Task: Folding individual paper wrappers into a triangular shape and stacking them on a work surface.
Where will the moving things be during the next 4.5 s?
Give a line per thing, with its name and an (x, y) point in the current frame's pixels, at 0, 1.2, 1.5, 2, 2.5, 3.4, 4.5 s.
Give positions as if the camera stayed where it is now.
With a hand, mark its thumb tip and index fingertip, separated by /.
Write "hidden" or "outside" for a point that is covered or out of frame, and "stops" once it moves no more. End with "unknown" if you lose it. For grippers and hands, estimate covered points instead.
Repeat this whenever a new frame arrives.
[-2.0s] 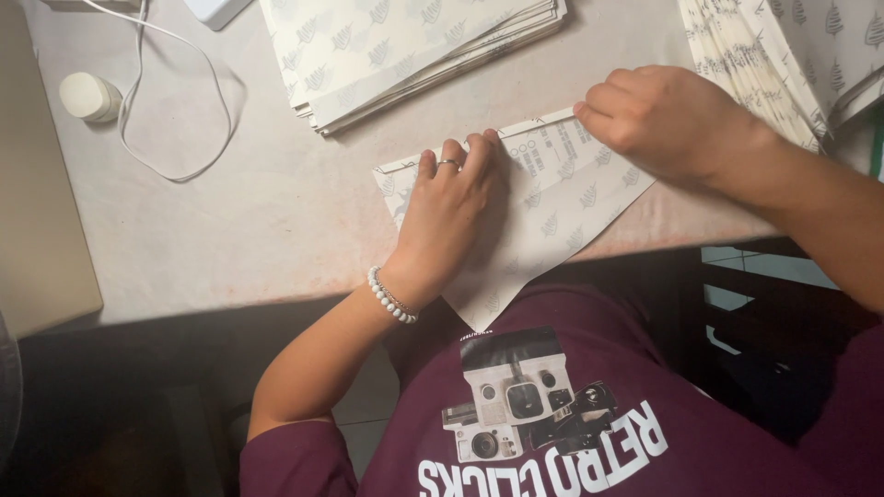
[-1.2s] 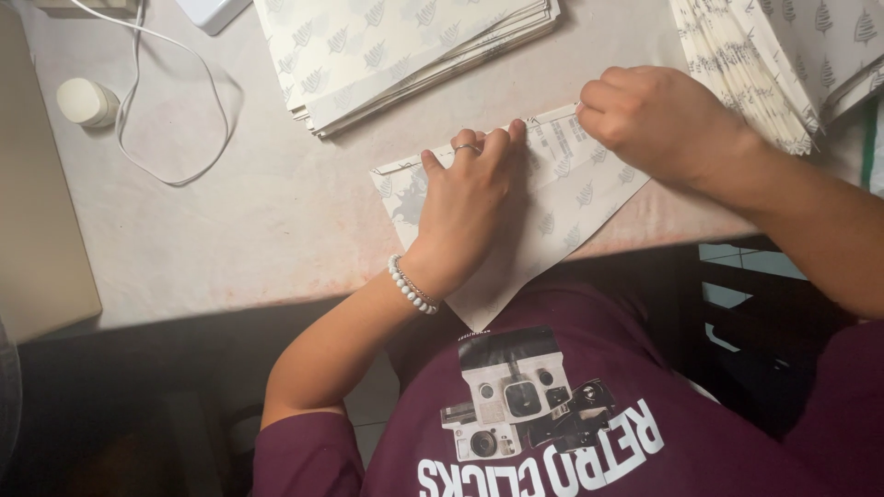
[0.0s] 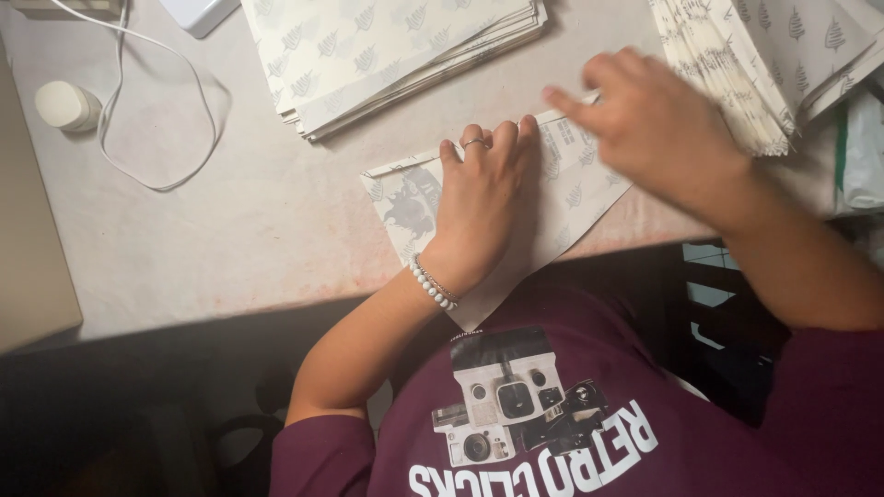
white leaf-patterned paper wrapper: (539, 200) (489, 219) (486, 219) (492, 220) (493, 220) (494, 220) (504, 206)
left hand: (511, 169)/(523, 119) (342, 186)/(337, 165) (354, 169)/(362, 170) (362, 178)/(361, 191) (342, 199)/(347, 153) (433, 212)/(402, 156) (455, 194)/(444, 142)
right hand: (625, 110)/(555, 89) (418, 158)/(412, 157) (415, 161)/(412, 162) (417, 165)/(434, 175) (422, 168)/(432, 178) (485, 151)/(450, 148) (591, 117)/(544, 109)

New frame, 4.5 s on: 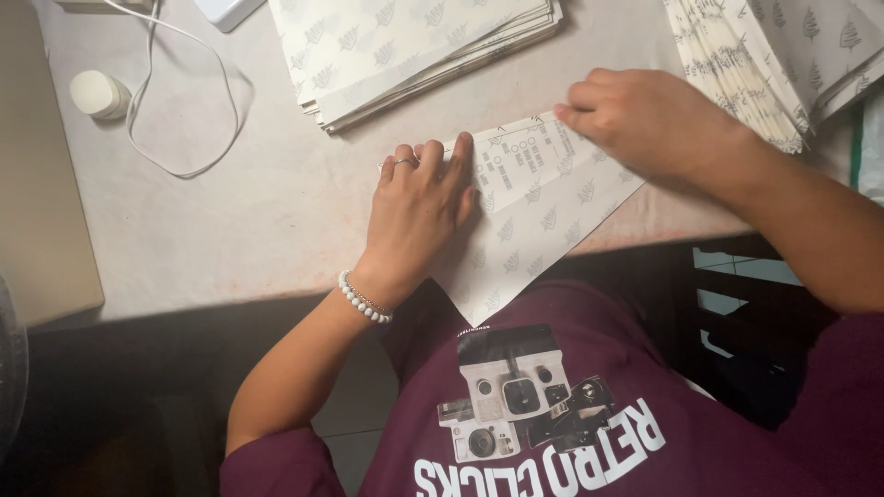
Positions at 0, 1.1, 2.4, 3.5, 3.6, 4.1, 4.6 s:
white leaf-patterned paper wrapper: (517, 202) (565, 126) (516, 158) (548, 173) (542, 176) stops
left hand: (468, 189)/(460, 138) (499, 132)/(480, 130) (396, 185)/(403, 159) (425, 238)/(430, 237) (427, 237)/(431, 237) (430, 236)/(430, 238) (426, 240)/(437, 235)
right hand: (605, 116)/(559, 108) (683, 127)/outside (480, 177)/(462, 146) (485, 273)/(487, 235) (490, 274)/(490, 242) (482, 235)/(477, 220) (515, 229)/(507, 219)

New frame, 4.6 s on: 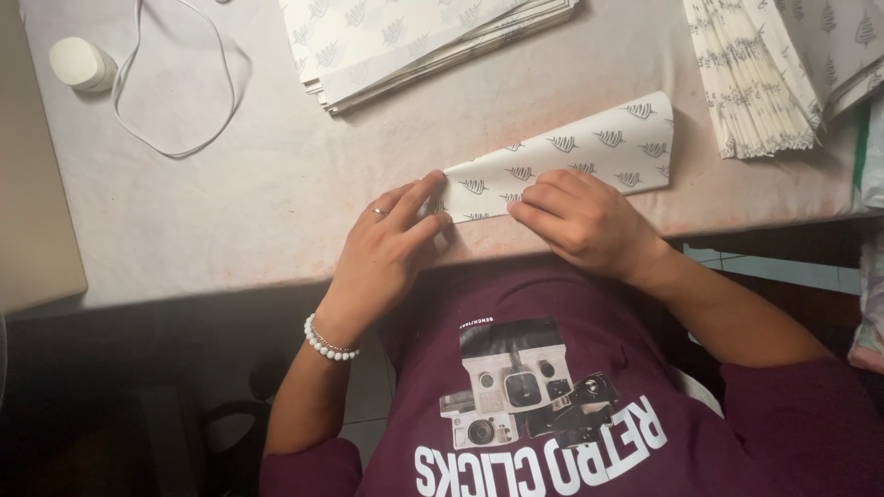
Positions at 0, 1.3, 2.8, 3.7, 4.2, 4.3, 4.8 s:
white leaf-patterned paper wrapper: (548, 160) (533, 169) (547, 167) stops
left hand: (432, 226)/(442, 221) (425, 231)/(435, 230) (455, 223)/(461, 222) (427, 237)/(494, 201) (493, 233)/(508, 217) (494, 231)/(508, 214) (481, 218)/(514, 189)
right hand: (523, 217)/(514, 207) (583, 146)/(576, 118) (622, 195)/(604, 194) (613, 161)/(629, 117) (612, 200)/(594, 200) (627, 198)/(608, 199) (626, 198)/(605, 196)

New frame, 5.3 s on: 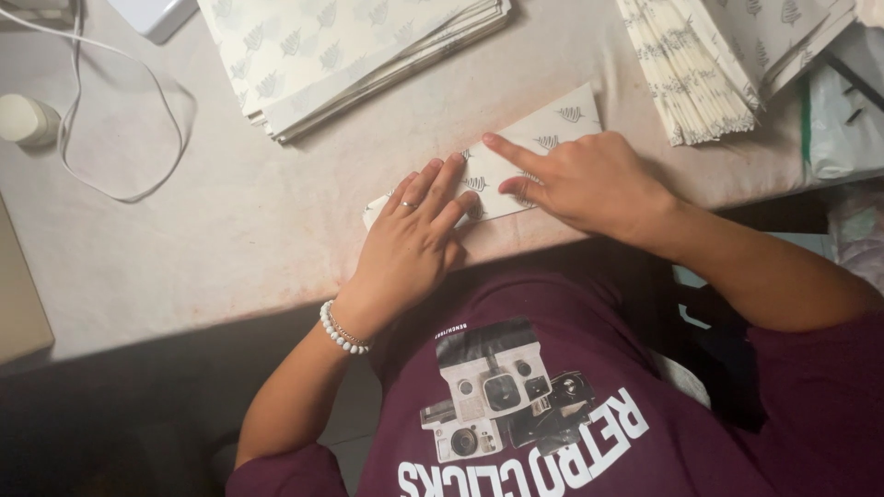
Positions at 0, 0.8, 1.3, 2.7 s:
left hand: (452, 236)/(471, 199) (441, 234)/(465, 188) (420, 251)/(422, 199) (333, 270)/(279, 202)
right hand: (507, 189)/(489, 138) (548, 207)/(540, 210) (488, 193)/(469, 152) outside

